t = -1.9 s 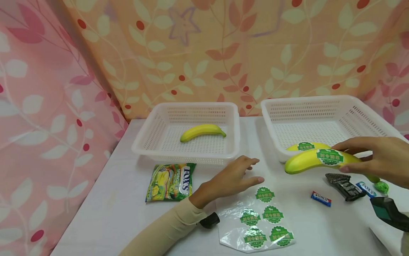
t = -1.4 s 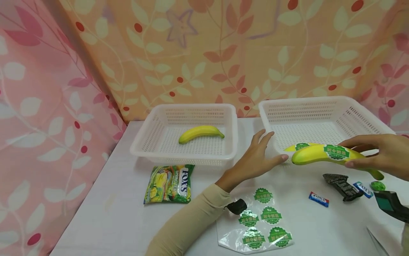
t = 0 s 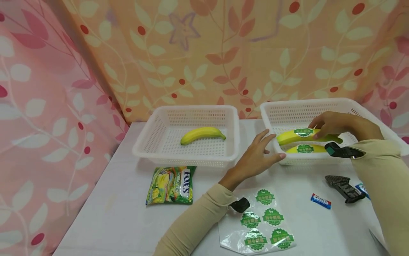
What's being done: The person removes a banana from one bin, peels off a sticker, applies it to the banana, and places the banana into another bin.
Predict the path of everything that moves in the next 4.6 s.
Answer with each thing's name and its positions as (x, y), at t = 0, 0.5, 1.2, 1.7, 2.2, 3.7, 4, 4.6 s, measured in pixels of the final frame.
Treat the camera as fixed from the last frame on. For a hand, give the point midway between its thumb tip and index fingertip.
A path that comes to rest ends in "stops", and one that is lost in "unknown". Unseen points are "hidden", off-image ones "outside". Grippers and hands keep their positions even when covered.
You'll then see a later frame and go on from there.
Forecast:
yellow banana with green sticker: (309, 131) (303, 138) stops
left hand: (281, 145) (282, 145) (281, 145) (281, 145) (279, 163) (142, 144) stops

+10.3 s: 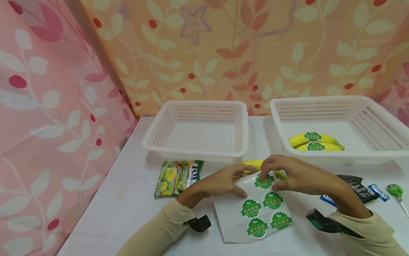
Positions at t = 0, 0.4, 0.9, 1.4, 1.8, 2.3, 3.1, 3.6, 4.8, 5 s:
yellow banana: (256, 164) (256, 164) (256, 164) (256, 164) (256, 164) (256, 164) (253, 174) (252, 176) stops
sheet of green stickers: (252, 207) (250, 204) (255, 217) (258, 220) stops
round green sticker: (264, 181) (262, 179) (268, 183) (264, 179) (255, 179) (256, 173) (252, 173) (250, 176) stops
left hand: (253, 185) (253, 183) (255, 194) (261, 191) (255, 179) (251, 173) (249, 172) (247, 174) (245, 178) (245, 180)
right hand: (265, 187) (262, 187) (272, 181) (268, 178) (260, 189) (261, 172) (258, 171) (256, 173) (248, 180) (246, 182)

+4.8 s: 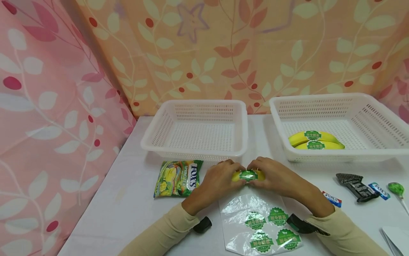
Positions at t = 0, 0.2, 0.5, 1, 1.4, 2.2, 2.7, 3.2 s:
yellow banana: (249, 176) (248, 177) (248, 178) (248, 177) (267, 175) (335, 155) (342, 150) (338, 142)
round green sticker: (249, 176) (248, 177) (247, 177) (247, 177) (270, 174) (339, 154) (345, 149) (342, 142)
left hand: (245, 177) (244, 180) (243, 181) (242, 180) (244, 169) (269, 176) (295, 147) (292, 140)
right hand: (248, 180) (246, 182) (247, 181) (252, 180) (276, 176) (349, 156) (354, 152) (350, 142)

